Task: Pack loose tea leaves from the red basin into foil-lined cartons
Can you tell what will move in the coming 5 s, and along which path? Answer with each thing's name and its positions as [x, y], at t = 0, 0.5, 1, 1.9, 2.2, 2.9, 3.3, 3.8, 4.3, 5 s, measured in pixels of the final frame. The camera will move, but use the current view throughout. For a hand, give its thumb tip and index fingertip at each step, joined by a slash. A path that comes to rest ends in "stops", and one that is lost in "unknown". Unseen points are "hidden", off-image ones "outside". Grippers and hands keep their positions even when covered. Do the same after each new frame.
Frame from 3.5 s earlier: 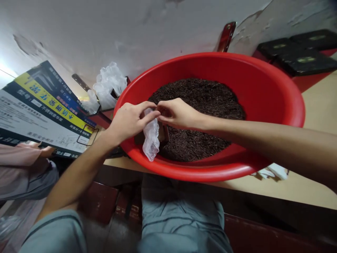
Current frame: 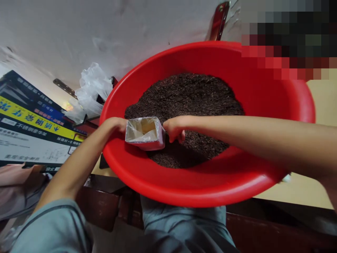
open red rectangular tea tin: [145, 134] [143, 130] [130, 100] [132, 103] [131, 103] [132, 103] [132, 104] [143, 110] [163, 130] [174, 124]
translucent plastic liner bag: [144, 131] [141, 124] [128, 96] [132, 99] [131, 98] [132, 99] [132, 99] [142, 106] [162, 125] [174, 117]
left hand: [135, 132]/[137, 131] [143, 115]/[146, 113] [122, 89]/[129, 81] [127, 91]/[132, 82] [127, 90]/[130, 81] [128, 90]/[132, 83] [128, 91]/[131, 82] [137, 96]/[142, 90] [158, 115]/[162, 117] [168, 107]/[170, 106]
right hand: [173, 144]/[171, 142] [184, 114]/[188, 111] [158, 163]/[151, 158] [198, 129]/[199, 125] [194, 110]/[190, 109] [170, 145]/[171, 142] unknown

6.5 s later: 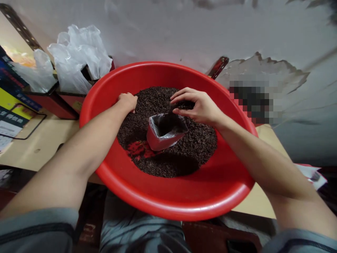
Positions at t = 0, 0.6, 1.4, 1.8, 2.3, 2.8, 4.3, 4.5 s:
translucent plastic liner bag: [167, 126] [167, 126] [168, 126] [168, 127] [166, 127] [163, 126] [161, 131] [161, 130]
left hand: [135, 114]/[134, 101] [162, 108]/[165, 101] [169, 118]/[178, 115] [169, 119]/[172, 116] [161, 120]/[163, 116] [138, 118]/[135, 100] [160, 130]/[172, 132] [165, 127]/[175, 126]
right hand: [172, 111]/[170, 107] [178, 97]/[173, 97] [187, 122]/[183, 113] [182, 106]/[182, 98] [176, 121]/[172, 121] [166, 143]/[158, 110] [170, 143]/[159, 111] [170, 143]/[156, 115]

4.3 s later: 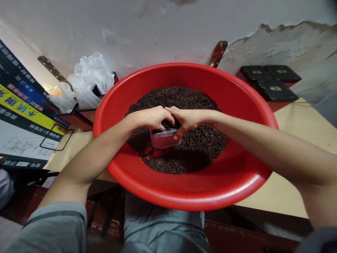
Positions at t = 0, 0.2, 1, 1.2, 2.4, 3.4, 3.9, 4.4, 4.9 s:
left hand: [162, 128]/[174, 129] [164, 125]/[175, 123] [148, 117]/[148, 110] [144, 115]/[146, 107] [149, 130]/[143, 110] [152, 106]/[154, 96] [167, 126]/[173, 115] [168, 126]/[174, 111] [150, 95]/[150, 85]

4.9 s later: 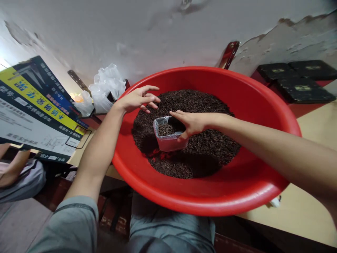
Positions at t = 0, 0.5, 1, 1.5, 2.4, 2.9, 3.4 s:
left hand: [156, 100]/[157, 91] [149, 149]/[152, 123] [149, 140]/[151, 122] [154, 139]/[150, 127] [154, 125]/[158, 107] [172, 132]/[180, 130] [175, 132]/[175, 135]
right hand: [177, 141]/[166, 112] [177, 144]/[167, 112] [176, 143]/[165, 113] [177, 143]/[166, 113] [188, 133]/[178, 99] [188, 124]/[182, 99] [188, 127]/[183, 108]

